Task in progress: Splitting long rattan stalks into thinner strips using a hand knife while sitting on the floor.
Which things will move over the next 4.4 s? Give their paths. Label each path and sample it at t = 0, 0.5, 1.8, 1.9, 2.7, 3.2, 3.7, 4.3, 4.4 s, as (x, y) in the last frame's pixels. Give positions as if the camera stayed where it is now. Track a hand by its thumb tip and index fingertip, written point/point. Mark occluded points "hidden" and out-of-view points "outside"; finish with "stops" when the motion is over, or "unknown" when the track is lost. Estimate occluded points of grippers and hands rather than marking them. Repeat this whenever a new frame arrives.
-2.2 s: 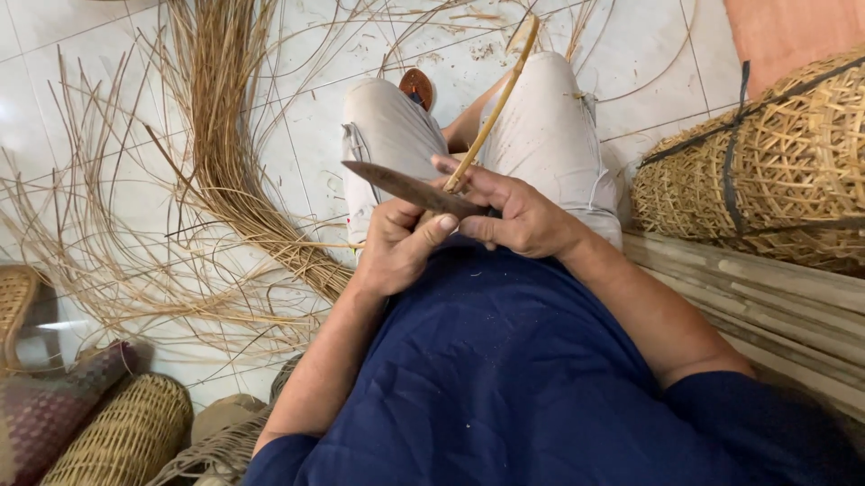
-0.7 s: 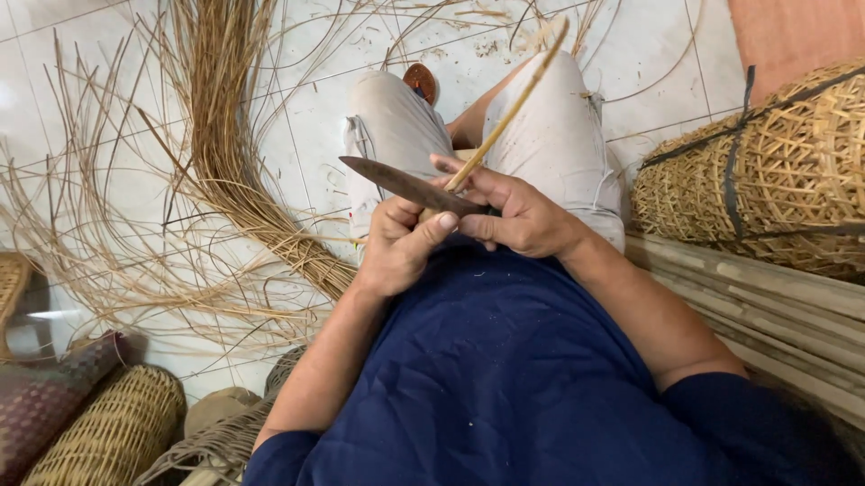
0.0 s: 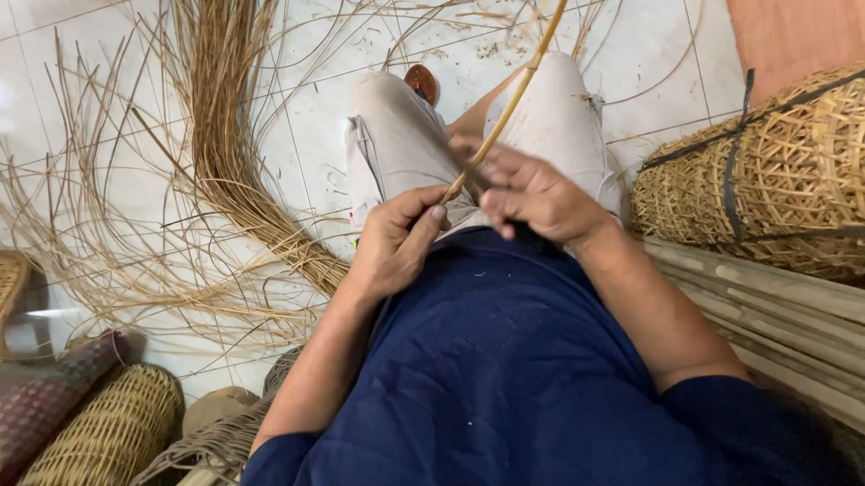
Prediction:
black-handled knife: (470, 175) (485, 179) (454, 188) (453, 185) (437, 189) (440, 177) (458, 191) (469, 183) (510, 168)
left hand: (441, 210)/(455, 198) (451, 204)/(460, 204) (459, 201)/(461, 212) (457, 198)/(459, 211) (457, 205)/(451, 221) (459, 199)/(454, 198) (440, 202)/(454, 209) (447, 205)/(460, 209) (445, 204)/(457, 203)
right hand: (482, 203)/(457, 147) (494, 202)/(464, 144) (477, 223)/(446, 165) (477, 221)/(448, 160) (464, 222)/(436, 162) (465, 210)/(442, 150) (483, 217)/(453, 159) (507, 190)/(482, 131) (506, 191)/(481, 138)

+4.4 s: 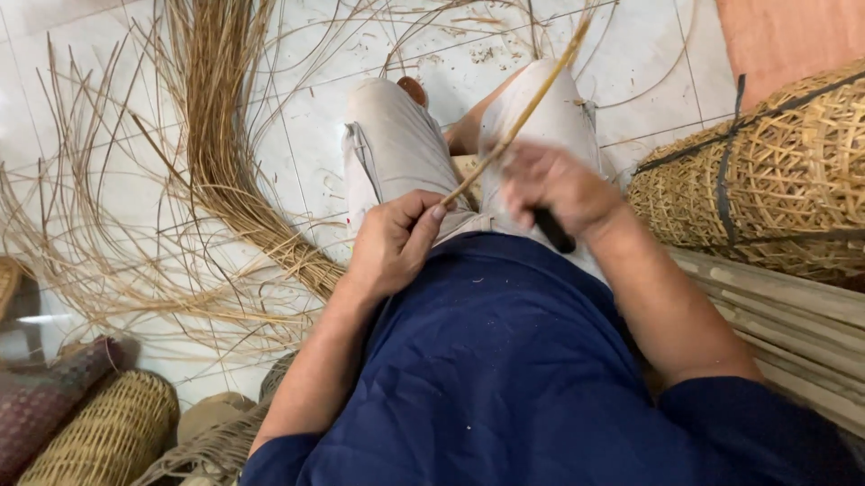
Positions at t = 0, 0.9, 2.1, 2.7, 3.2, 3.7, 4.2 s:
black-handled knife: (508, 175) (496, 183) (525, 137) (473, 185) (468, 182) (447, 193) (436, 192)
left hand: (443, 210)/(456, 210) (437, 210)/(453, 218) (438, 206)/(443, 195) (445, 208)/(462, 210) (439, 207)/(458, 213) (487, 204)/(490, 203) (461, 202)/(458, 208)
right hand: (504, 198)/(479, 146) (486, 211)/(457, 154) (515, 165)/(495, 117) (481, 211)/(452, 147) (481, 205)/(457, 139) (467, 219)/(441, 152) (461, 217)/(449, 152)

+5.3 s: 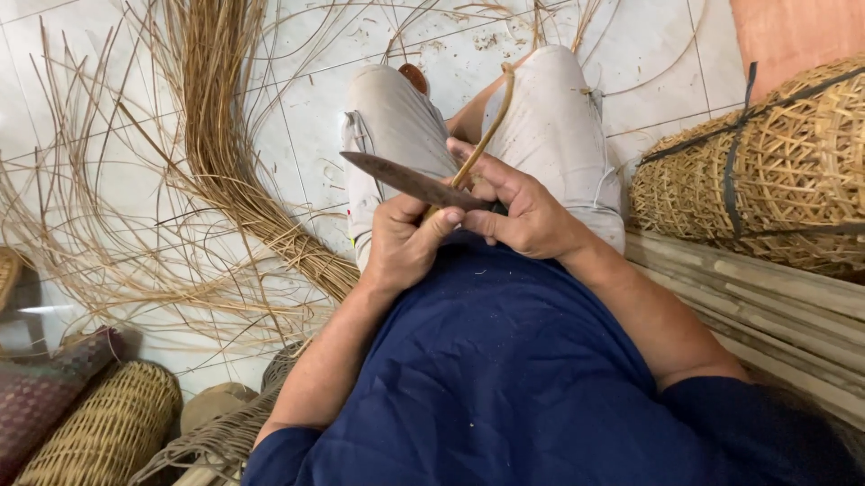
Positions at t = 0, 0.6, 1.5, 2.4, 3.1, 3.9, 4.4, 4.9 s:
black-handled knife: (434, 192) (433, 207) (440, 198) (457, 187) (518, 131) (464, 184) (468, 177) (533, 129)
long rattan stalk: (487, 138) (489, 146) (486, 144) (504, 138) (498, 131) (503, 130) (510, 133) (501, 136)
left hand: (464, 202)/(465, 199) (466, 216)/(479, 216) (453, 198)/(459, 216) (449, 195)/(457, 195) (432, 199)/(437, 192) (441, 197)/(450, 196) stops
right hand: (460, 217)/(448, 139) (459, 229)/(436, 153) (464, 219)/(436, 153) (481, 201)/(455, 146) (516, 155)/(496, 103) (492, 187)/(466, 145) (497, 183)/(472, 137) (524, 156)/(502, 112)

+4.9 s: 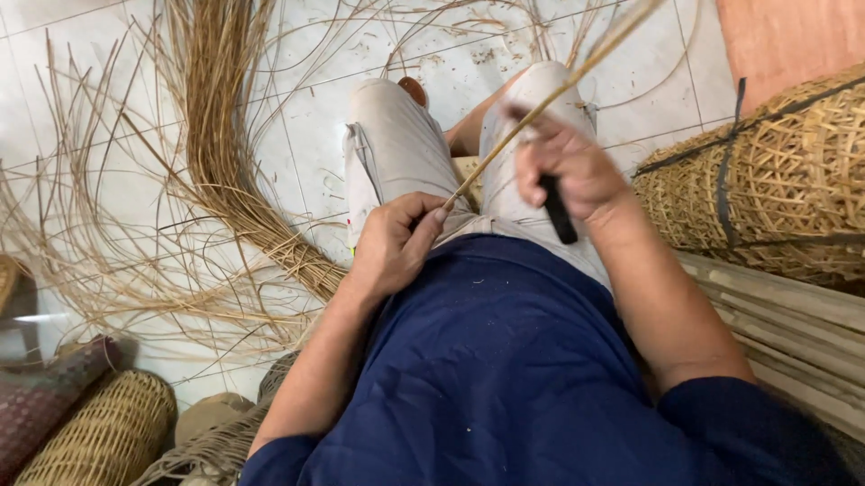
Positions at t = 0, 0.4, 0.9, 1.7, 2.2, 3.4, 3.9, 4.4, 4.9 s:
black-handled knife: (528, 142) (461, 180) (451, 191) (456, 167) (442, 190) (434, 193) (435, 209) stops
left hand: (442, 209)/(452, 206) (451, 197)/(461, 204) (449, 203)/(459, 215) (444, 199)/(453, 188) (461, 205)/(472, 210) (457, 213)/(465, 219) (473, 215)/(483, 218) (484, 217)/(493, 222) (467, 219)/(477, 220)
right hand: (521, 168)/(499, 126) (475, 216)/(447, 153) (471, 217)/(448, 151) (472, 202)/(464, 136) (464, 216)/(453, 145) (462, 222)/(451, 150) (459, 227)/(440, 154) (459, 235)/(435, 161) (456, 233)/(433, 161)

